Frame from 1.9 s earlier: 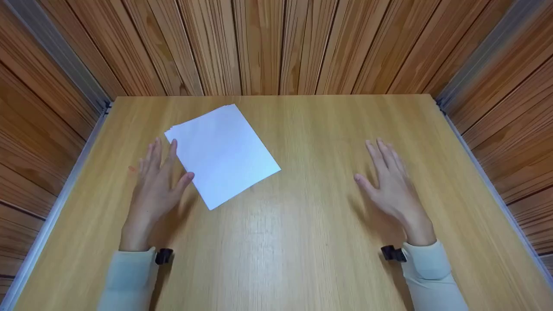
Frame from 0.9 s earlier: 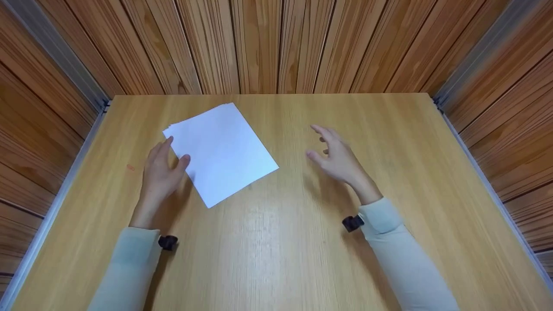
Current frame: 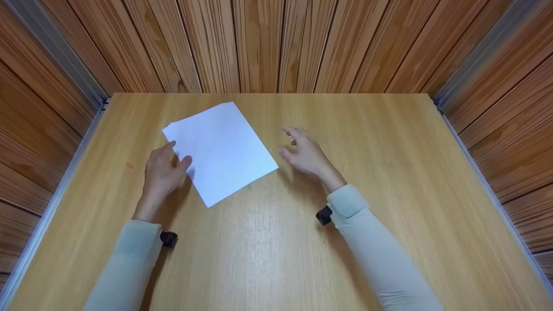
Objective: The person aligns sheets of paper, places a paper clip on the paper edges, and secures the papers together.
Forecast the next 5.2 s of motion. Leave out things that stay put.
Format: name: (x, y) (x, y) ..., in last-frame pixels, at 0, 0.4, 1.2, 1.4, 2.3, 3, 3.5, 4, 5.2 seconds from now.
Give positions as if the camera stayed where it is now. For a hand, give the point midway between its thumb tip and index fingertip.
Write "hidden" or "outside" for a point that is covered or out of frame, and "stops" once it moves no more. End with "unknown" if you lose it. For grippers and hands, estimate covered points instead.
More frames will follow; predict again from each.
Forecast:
left hand: (185, 150) (187, 152) (196, 158) (197, 158) (198, 160) (200, 163) (199, 164) (201, 166) (206, 165)
right hand: (284, 139) (276, 143) (268, 145) (264, 146) (258, 150) (254, 152) (253, 153) stops

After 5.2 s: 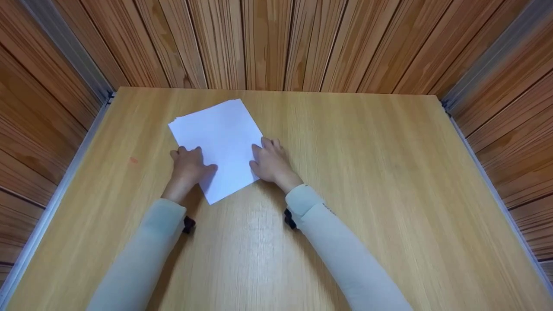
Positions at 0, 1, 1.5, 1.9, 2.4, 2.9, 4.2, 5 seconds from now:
stack of white paper sheets: (226, 148) (232, 148) (237, 147) (240, 148) (244, 150) (250, 152) (267, 155) (276, 158)
left hand: (210, 162) (218, 160) (223, 157) (225, 160) (229, 158) (234, 159) (251, 161) (259, 161)
right hand: (255, 154) (262, 153) (266, 152) (269, 155) (274, 156) (279, 161) (297, 167) (305, 172)

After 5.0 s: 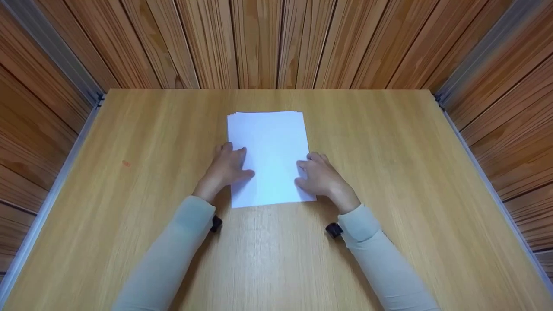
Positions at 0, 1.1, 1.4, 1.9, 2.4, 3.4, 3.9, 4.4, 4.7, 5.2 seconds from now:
stack of white paper sheets: (270, 157) (280, 161) stops
left hand: (253, 161) (264, 164) (266, 164) (265, 165) (265, 162) (257, 148) (253, 145) (250, 142) stops
right hand: (300, 171) (312, 174) (313, 175) (314, 173) (317, 168) (331, 150) (332, 150) (335, 149) (333, 148) (328, 149)

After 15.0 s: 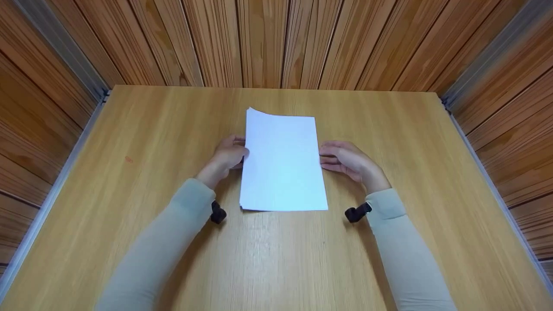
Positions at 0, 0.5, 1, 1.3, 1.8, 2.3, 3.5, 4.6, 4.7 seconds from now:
stack of white paper sheets: (282, 161) (282, 159) (282, 157) (282, 156) (281, 155) (283, 154) (286, 151) stops
left hand: (253, 146) (252, 141) (252, 140) (251, 138) (250, 139) (250, 139) (252, 136) stops
right hand: (327, 148) (327, 148) (327, 148) (327, 148) (328, 148) (330, 148) (327, 141) (331, 137) (331, 137)

